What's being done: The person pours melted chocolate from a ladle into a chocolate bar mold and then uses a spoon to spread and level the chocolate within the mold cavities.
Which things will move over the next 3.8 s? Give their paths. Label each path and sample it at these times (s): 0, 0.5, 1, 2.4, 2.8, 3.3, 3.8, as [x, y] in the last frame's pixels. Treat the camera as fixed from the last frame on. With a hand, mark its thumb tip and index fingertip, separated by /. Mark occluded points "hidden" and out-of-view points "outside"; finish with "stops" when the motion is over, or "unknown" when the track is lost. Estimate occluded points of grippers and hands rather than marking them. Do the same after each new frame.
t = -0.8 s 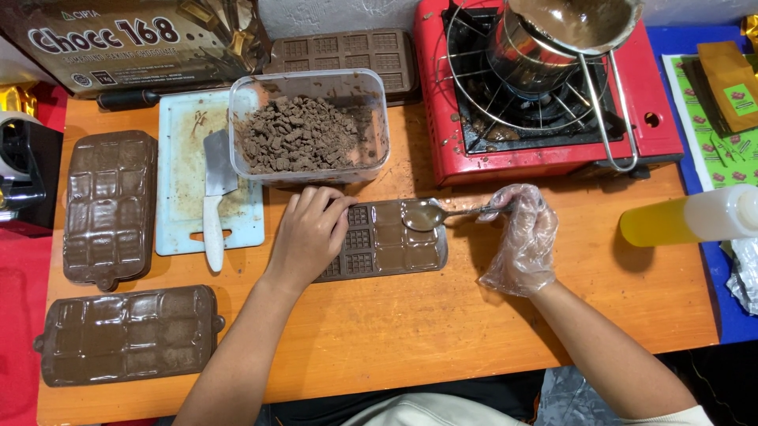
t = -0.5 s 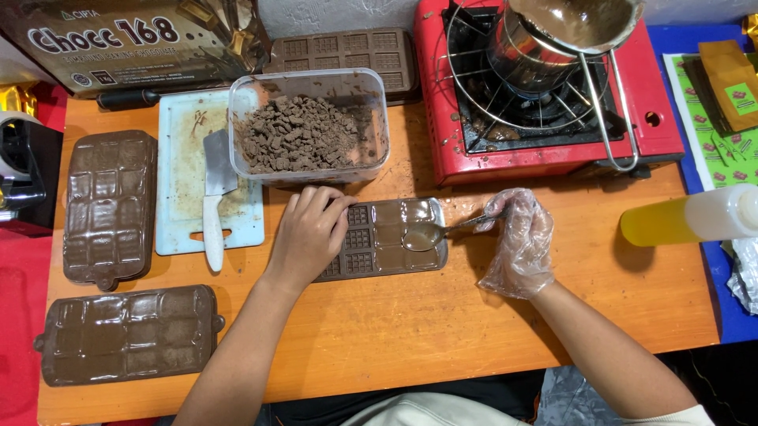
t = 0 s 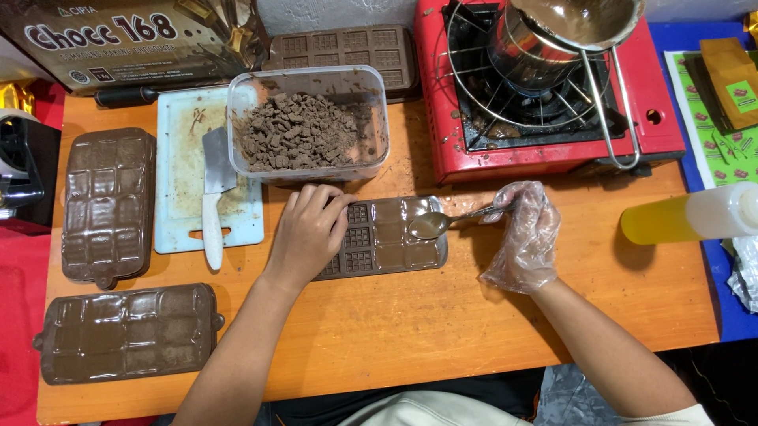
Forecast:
metal spoon: [457, 219] [455, 224] [456, 237] [459, 221] [455, 222] [441, 221] [425, 223]
right hand: [536, 183]/[504, 206] [534, 188]/[499, 211] [528, 190]/[490, 219] [539, 192]/[503, 213] [531, 191]/[491, 218] [517, 192]/[487, 211] [491, 195]/[472, 216]

